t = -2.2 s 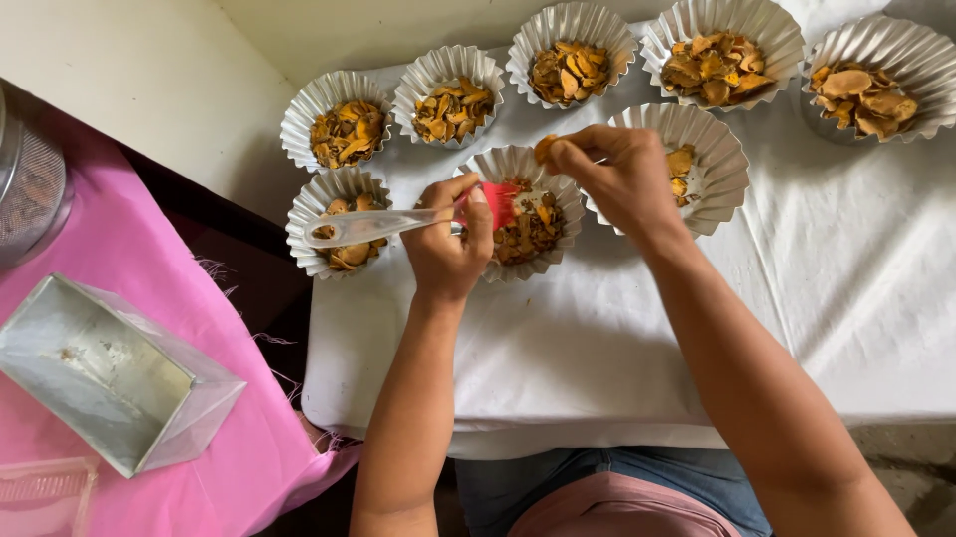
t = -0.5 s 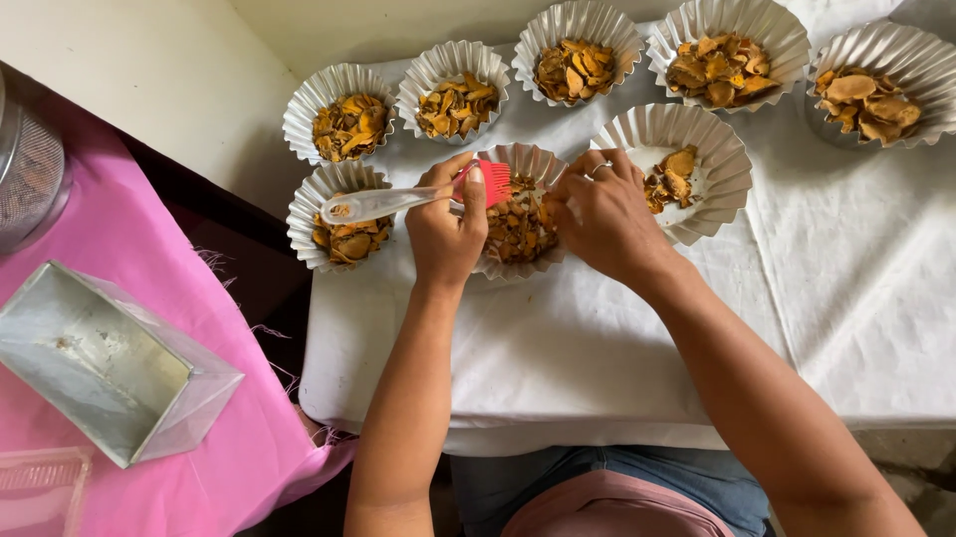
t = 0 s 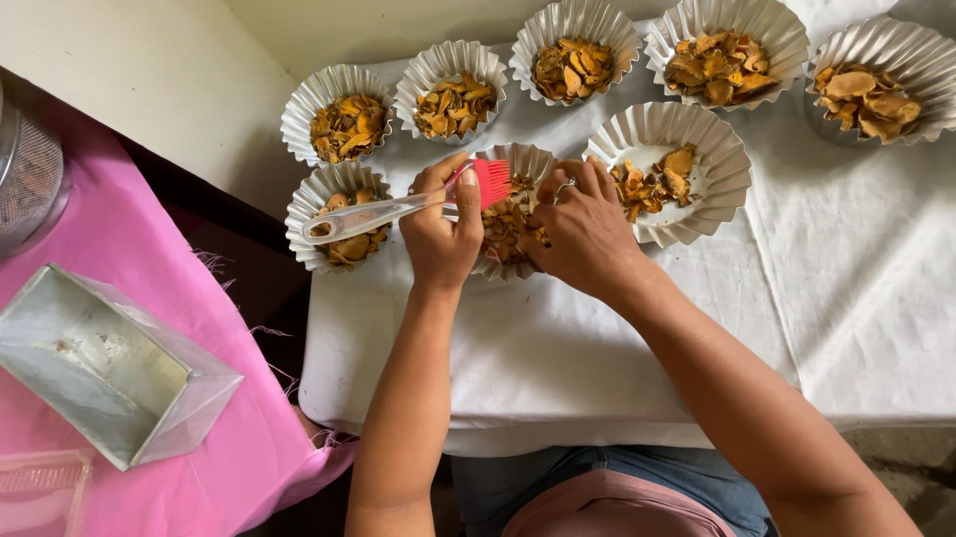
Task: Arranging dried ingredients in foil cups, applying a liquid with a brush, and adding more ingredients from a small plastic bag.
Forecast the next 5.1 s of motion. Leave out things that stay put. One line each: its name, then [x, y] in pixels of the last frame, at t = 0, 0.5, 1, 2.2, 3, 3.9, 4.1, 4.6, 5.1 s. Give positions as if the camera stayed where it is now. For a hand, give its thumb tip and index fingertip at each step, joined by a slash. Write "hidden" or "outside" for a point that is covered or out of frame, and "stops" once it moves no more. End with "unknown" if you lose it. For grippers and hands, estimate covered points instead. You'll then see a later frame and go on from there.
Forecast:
red silicone brush with clear handle: [406, 206] [403, 255] [390, 232] [398, 226] [422, 219] [397, 228] [419, 246] [405, 221] [433, 178]
left hand: [468, 171]/[465, 153] [440, 208]/[426, 172] [435, 183]/[427, 157] [454, 178]/[450, 155] [494, 201]/[495, 182] [467, 188]/[471, 170] [492, 207]/[492, 182] [470, 182]/[471, 166] [468, 189]/[463, 196]
right hand: [526, 245]/[542, 229] [542, 204]/[549, 203] [641, 156]/[664, 156] [537, 245]/[546, 239] [596, 160]/[606, 154] [539, 208]/[544, 205] [540, 189]/[543, 191] [647, 155]/[660, 152] [600, 178]/[604, 166]

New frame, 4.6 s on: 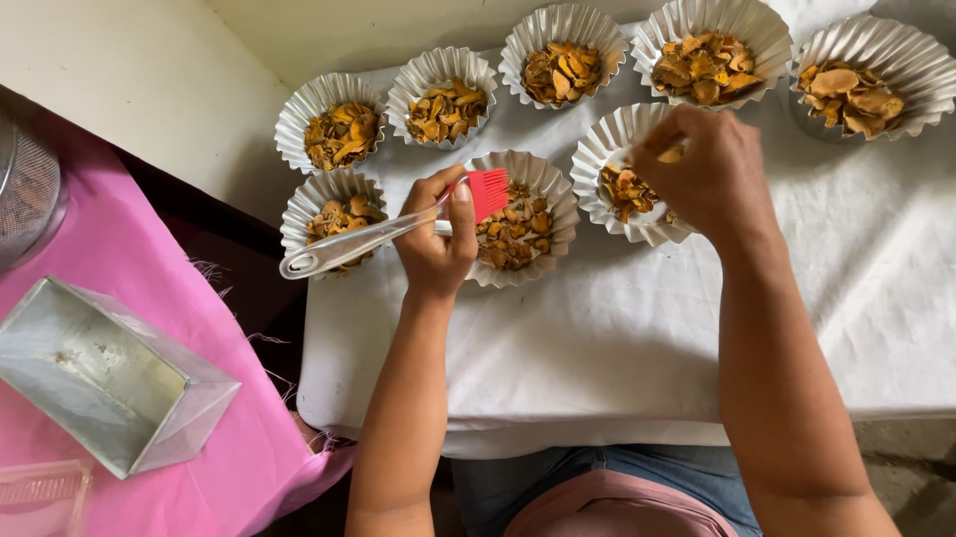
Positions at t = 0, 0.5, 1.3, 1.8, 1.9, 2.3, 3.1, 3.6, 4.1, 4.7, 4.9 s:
red silicone brush with clear handle: [397, 227] [425, 183] [416, 198] [389, 241] [392, 265] [396, 249] [395, 229] [423, 235] [401, 219] stops
dried orange root slice: hidden hidden hidden [523, 198] [524, 188] [534, 178] hidden hidden hidden hidden hidden
left hand: [460, 187]/[462, 170] [460, 193]/[456, 200] [473, 188]/[473, 178] [447, 196]/[446, 175] [448, 219]/[447, 189] [462, 204]/[465, 185] [458, 187]/[459, 172] [495, 205]/[500, 192] [469, 196]/[471, 179] stops
right hand: [635, 156]/[648, 153] [590, 179]/[594, 168] [532, 217]/[528, 204] [533, 205]/[529, 197] [531, 194]/[530, 188] [534, 181]/[536, 172] [535, 245]/[538, 233] [546, 205]/[548, 201] [645, 167]/[662, 170] [551, 228]/[554, 220] [551, 221]/[555, 219]

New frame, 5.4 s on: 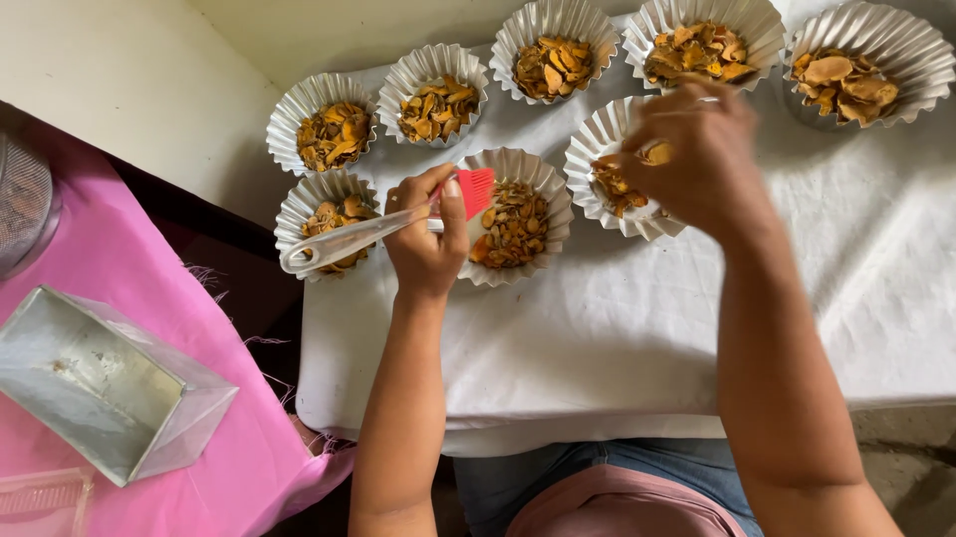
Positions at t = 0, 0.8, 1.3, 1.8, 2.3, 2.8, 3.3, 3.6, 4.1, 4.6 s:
red silicone brush with clear handle: [391, 224] [390, 219] [389, 224] [424, 230] [394, 220] [389, 219] [366, 243] [390, 232] [386, 215] [439, 192]
left hand: [449, 189]/[450, 170] [450, 181]/[451, 164] [453, 184]/[455, 169] [487, 197]/[491, 182] [454, 188]/[458, 173] [453, 184]/[453, 171] [427, 192]/[431, 173] [455, 191]/[460, 175] [452, 190]/[458, 173] [493, 204]/[494, 203]
right hand: [619, 158]/[629, 151] [531, 232]/[535, 213] [531, 219]/[533, 212] [530, 175]/[535, 174] [564, 190]/[590, 171] [522, 247]/[531, 237] [522, 200]/[525, 195] [528, 181]/[532, 181] [681, 132]/[689, 151] [570, 190]/[573, 183]

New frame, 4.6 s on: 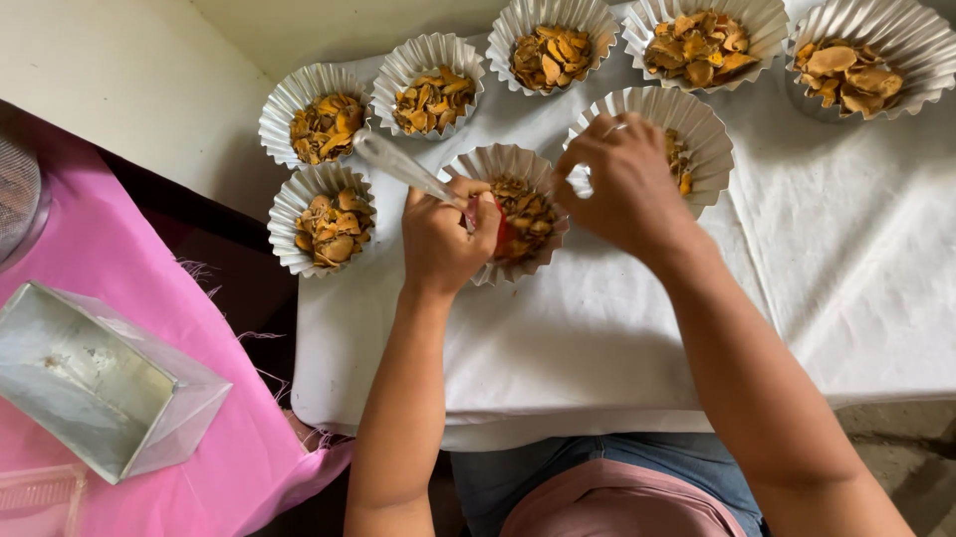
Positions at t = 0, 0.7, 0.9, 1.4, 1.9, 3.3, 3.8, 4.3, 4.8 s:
red silicone brush with clear handle: [433, 186] [391, 193] [388, 193] [380, 201] [390, 225] [356, 222] [371, 250] [402, 206] [393, 206]
dried orange root slice: hidden hidden hidden hidden hidden hidden [515, 183] [582, 138] hidden
left hand: [488, 199]/[489, 197] [455, 186]/[458, 181] [453, 185]/[456, 179] [449, 183]/[454, 174] [458, 187]/[461, 167] [422, 175]/[423, 164] [426, 197]/[426, 172] [464, 178]/[463, 160] [454, 172]/[452, 159]
right hand: [567, 184]/[569, 177] [522, 222]/[532, 210] [518, 228]/[531, 207] [512, 212]/[515, 205] [527, 164]/[525, 157] [495, 248]/[510, 230] [524, 172]/[519, 186] [598, 131]/[589, 130] [526, 233]/[537, 215]

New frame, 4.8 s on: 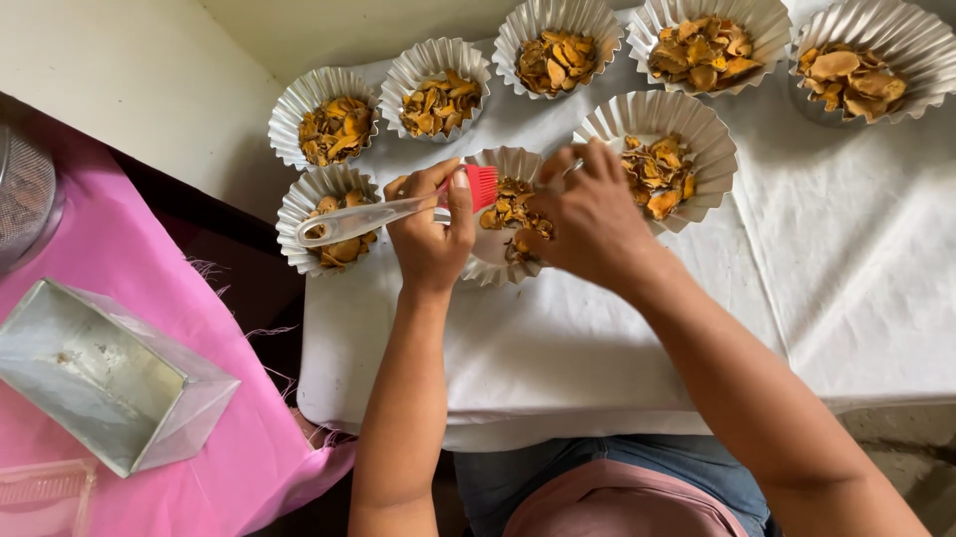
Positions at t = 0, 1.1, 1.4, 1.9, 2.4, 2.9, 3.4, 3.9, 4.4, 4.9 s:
red silicone brush with clear handle: [399, 209] [425, 217] [393, 215] [373, 219] [379, 214] [378, 237] [384, 226] [394, 264] [385, 233] [386, 223]
dried orange root slice: hidden hidden hidden hidden hidden hidden [517, 165] [527, 152] [576, 144] hidden
left hand: [460, 176]/[458, 163] [492, 195]/[495, 182] [459, 190]/[461, 172] [435, 174]/[434, 162] [443, 174]/[445, 163] [435, 180]/[430, 159] [452, 191]/[460, 180] [457, 217]/[461, 198] [447, 192]/[454, 179] [446, 193]/[450, 176]
right hand: [529, 237]/[541, 218] [544, 154]/[553, 157] [684, 144]/[696, 170] [511, 244]/[512, 213] [522, 243]/[527, 220] [517, 219]/[514, 209] [524, 167]/[527, 165] [537, 152]/[537, 153] [584, 133]/[583, 129] [693, 155]/[672, 157]

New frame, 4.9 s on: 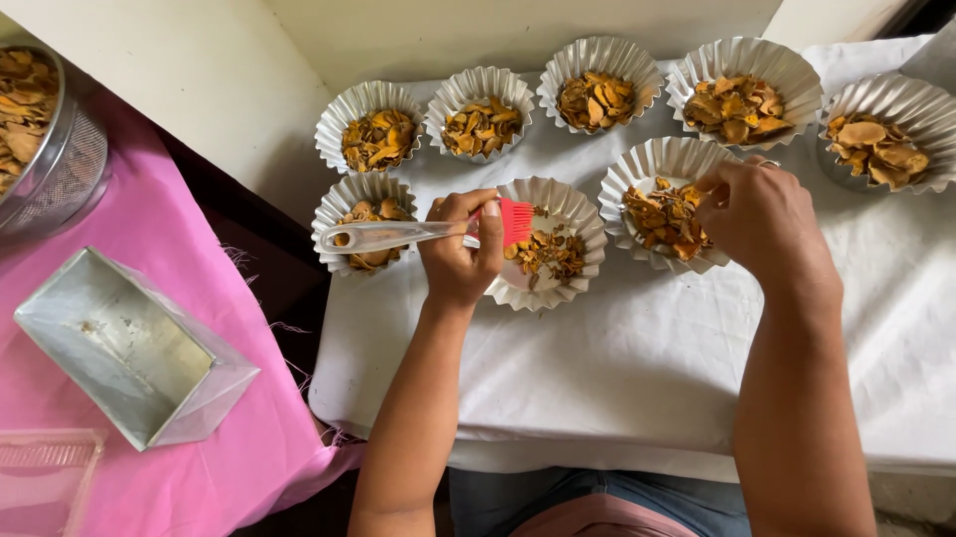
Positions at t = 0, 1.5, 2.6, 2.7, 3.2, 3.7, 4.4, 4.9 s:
right hand: [723, 201]/[701, 201] [557, 252]/[553, 251] [675, 209]/[682, 198] [681, 211]/[686, 204] [527, 265]/[536, 252] [545, 246]/[548, 242] [564, 208]/[562, 195] [693, 201]/[689, 201]

